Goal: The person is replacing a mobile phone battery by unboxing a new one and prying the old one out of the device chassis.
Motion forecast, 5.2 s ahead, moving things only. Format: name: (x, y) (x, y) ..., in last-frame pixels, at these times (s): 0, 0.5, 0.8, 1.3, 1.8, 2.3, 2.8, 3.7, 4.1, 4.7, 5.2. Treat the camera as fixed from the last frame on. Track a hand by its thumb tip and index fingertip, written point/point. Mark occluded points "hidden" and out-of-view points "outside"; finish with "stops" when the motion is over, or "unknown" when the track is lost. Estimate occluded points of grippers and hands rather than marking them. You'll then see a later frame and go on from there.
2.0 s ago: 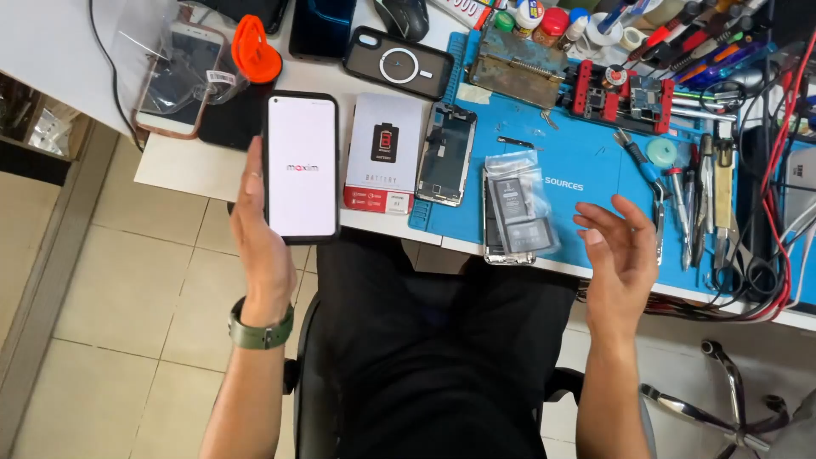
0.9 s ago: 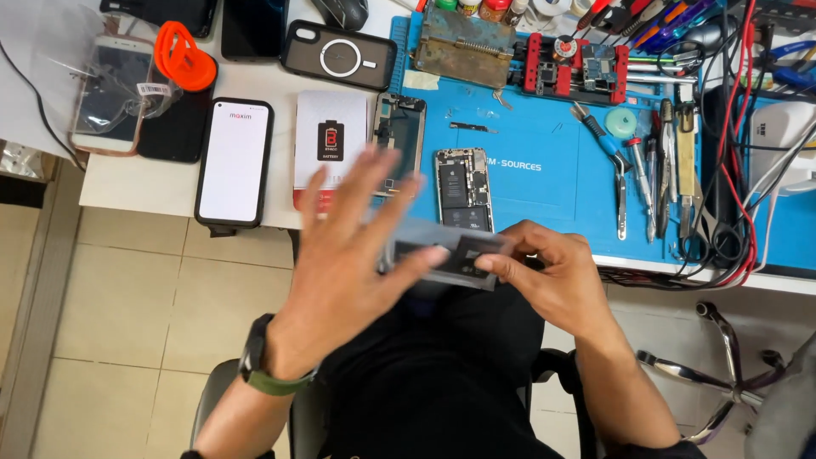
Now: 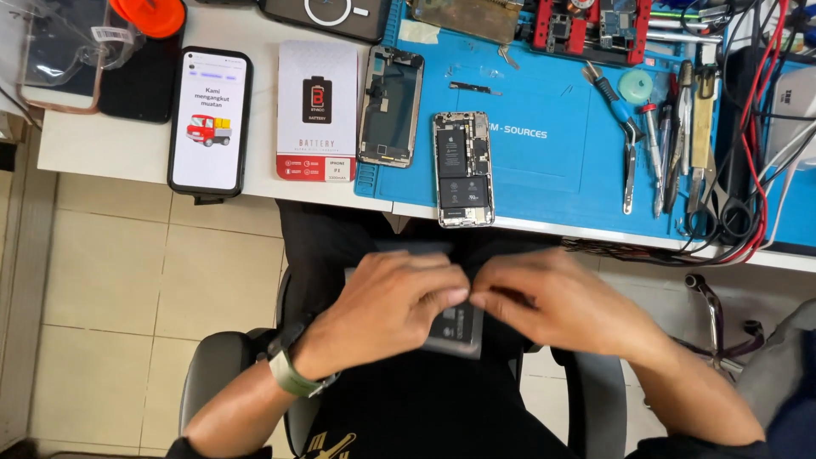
clear plastic zip bag: (449, 325) (432, 376) (402, 392) (352, 297) (417, 248) (442, 274) (447, 266) (462, 287) (464, 278) (469, 273) (482, 258)
new black L-shaped battery: (451, 324) (435, 372) (407, 389) (352, 297) (417, 247) (445, 272) (449, 262) (465, 286) (465, 277) (472, 272) (487, 257)
left hand: (455, 289)/(451, 301) (457, 331)/(453, 342) (439, 346)/(440, 354) (340, 253)/(353, 256) (407, 229)/(412, 220) (441, 238)/(448, 239) (452, 233)/(453, 233) (469, 258)/(484, 262) (478, 247)/(484, 237) (487, 233)/(493, 239) (508, 220)/(513, 226)
right hand: (475, 301)/(482, 301) (463, 330)/(480, 341) (437, 346)/(451, 357) (459, 362)/(463, 352) (516, 247)/(503, 235) (467, 255)/(457, 253) (477, 257)/(469, 251) (501, 264)/(490, 269) (496, 277)/(485, 274) (503, 262)/(495, 263) (520, 246)/(514, 245)

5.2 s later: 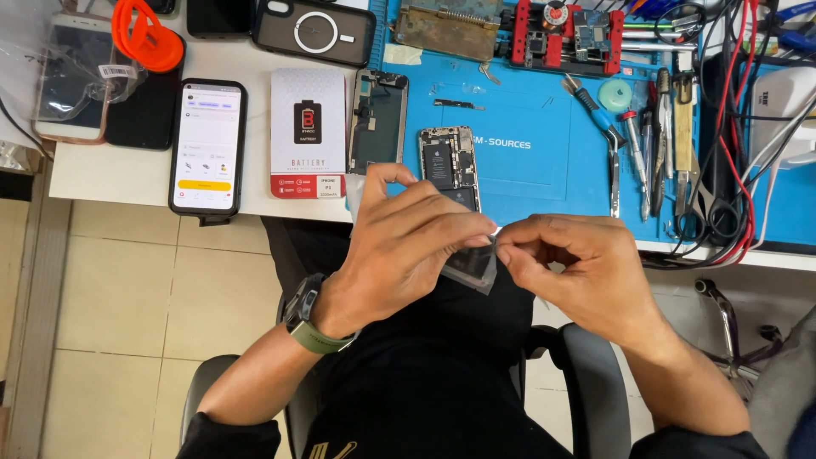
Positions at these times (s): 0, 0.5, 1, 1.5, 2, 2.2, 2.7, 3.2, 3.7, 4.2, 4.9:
clear plastic zip bag: (462, 263) (495, 238) (555, 167) (563, 168) (548, 169) (546, 166) (573, 156) (575, 170) stops
new black L-shaped battery: (467, 261) (499, 234) (557, 178) (553, 183) (537, 185) (538, 184) (566, 177) (573, 187) stops
left hand: (485, 226)/(489, 231) (520, 197)/(524, 200) (568, 212)/(556, 186) (544, 202)/(544, 207) (520, 198)/(515, 206) (520, 198)/(518, 203) (550, 196)/(558, 195) (570, 228)/(572, 226) (566, 229)/(567, 229) (561, 232)/(565, 229) (552, 232)/(558, 227)
right hand: (502, 251)/(496, 251) (534, 224)/(527, 221) (578, 197)/(572, 201) (558, 195)/(556, 201) (542, 195)/(538, 199) (550, 199)/(545, 201) (561, 217)/(564, 199) (572, 237)/(567, 234) (565, 241)/(559, 237) stops

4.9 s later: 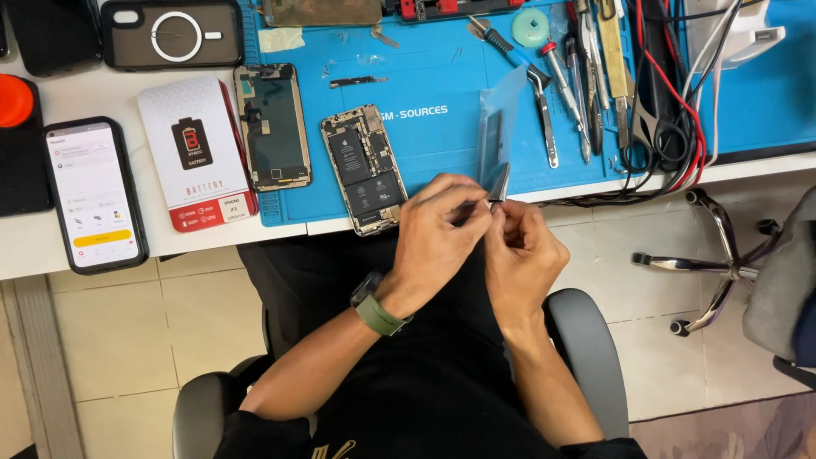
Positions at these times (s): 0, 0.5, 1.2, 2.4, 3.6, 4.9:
clear plastic zip bag: (497, 135) (501, 132) (505, 130) (412, 129) (404, 112) (334, 78)
new black L-shaped battery: (496, 153) (495, 149) (499, 146) (443, 148) (444, 142) (444, 162)
left hand: (481, 204)/(486, 198) (477, 190)/(479, 189) (470, 188)/(467, 195) (427, 155)/(404, 142) (448, 184)/(449, 177) (379, 148)/(390, 81)
right hand: (501, 209)/(500, 208) (500, 207)/(496, 210) (499, 205)/(496, 203) (510, 171)/(522, 167) (493, 158)/(498, 168) (480, 188)/(497, 201)

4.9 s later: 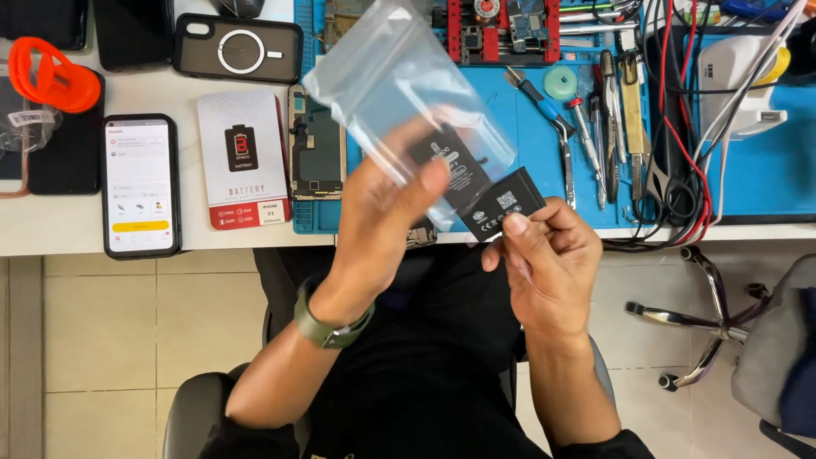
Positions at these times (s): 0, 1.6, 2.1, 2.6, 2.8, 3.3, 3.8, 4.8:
clear plastic zip bag: (408, 108) (232, 172) (219, 191) (222, 216) (286, 202) (243, 218) (316, 246) (395, 178)
left hand: (443, 172)/(450, 116) (249, 195)/(263, 153) (256, 218)/(258, 180) (196, 229)/(296, 198) (257, 234)/(266, 205) (277, 271)/(254, 236) (327, 281)/(313, 250) (278, 177)/(230, 143)

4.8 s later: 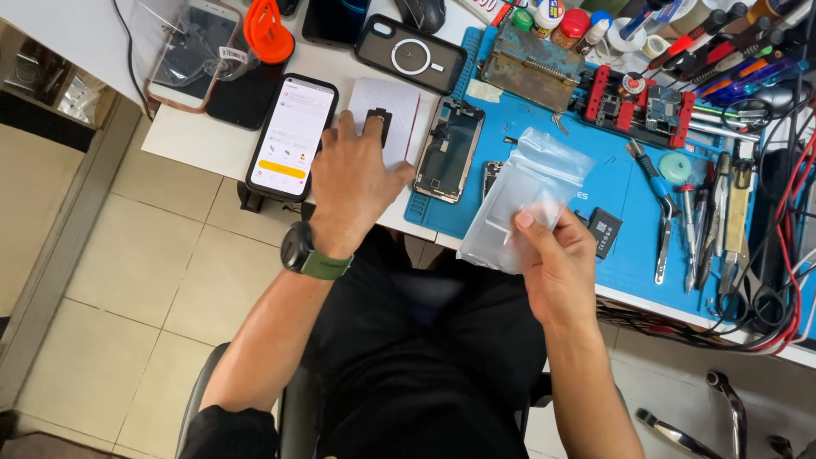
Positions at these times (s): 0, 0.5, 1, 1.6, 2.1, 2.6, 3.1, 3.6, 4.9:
clear plastic zip bag: (525, 201) (351, 244) (358, 226) (369, 234) (369, 240) (374, 162) (367, 160) (370, 156) (372, 165)
white and red battery box: (377, 134) (380, 139) (379, 156) (384, 163) (369, 166) (355, 159) stops
left hand: (405, 170)/(377, 128) (390, 163)/(368, 124) (406, 192)/(369, 121) (405, 188)/(383, 124) (396, 151)/(367, 109) (331, 128)/(330, 107) (328, 131)/(333, 108) (326, 130)/(333, 103) (338, 129)/(341, 108)
right hand: (519, 211)/(525, 215) (386, 243)/(388, 237) (394, 226)/(397, 222) (398, 234)/(404, 231) (402, 235)/(406, 231) (389, 169)/(413, 126) (395, 178)/(389, 154) (354, 209)/(360, 160) (394, 155)/(394, 114)

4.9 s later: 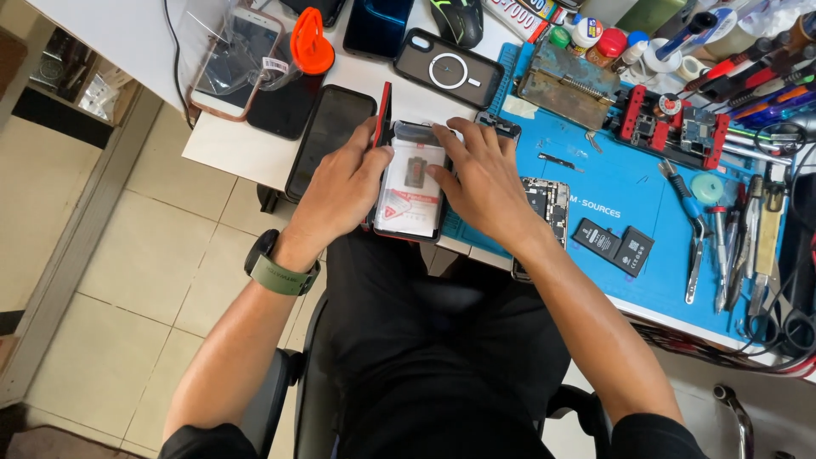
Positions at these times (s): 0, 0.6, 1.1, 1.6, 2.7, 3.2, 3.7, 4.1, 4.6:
new black L-shaped battery: (613, 246) (613, 246) (613, 246) (613, 246) (615, 242) (628, 248) (679, 223) (678, 224) (589, 216)
white and red battery box: (405, 176) (421, 169) (425, 170) (422, 163) (426, 139) stops
left hand: (395, 148)/(389, 123) (452, 179)/(415, 128) (463, 189)/(431, 130) (458, 166)/(433, 122) (587, 297)/(603, 276) unknown
right hand: (434, 169)/(436, 129) (462, 253)/(438, 221) (464, 267)/(440, 249) (494, 281)/(469, 271) (634, 262)/(675, 227) (645, 259)/(661, 248) (686, 251)/(675, 253) (690, 251)/(696, 259) (627, 248)/(623, 216)

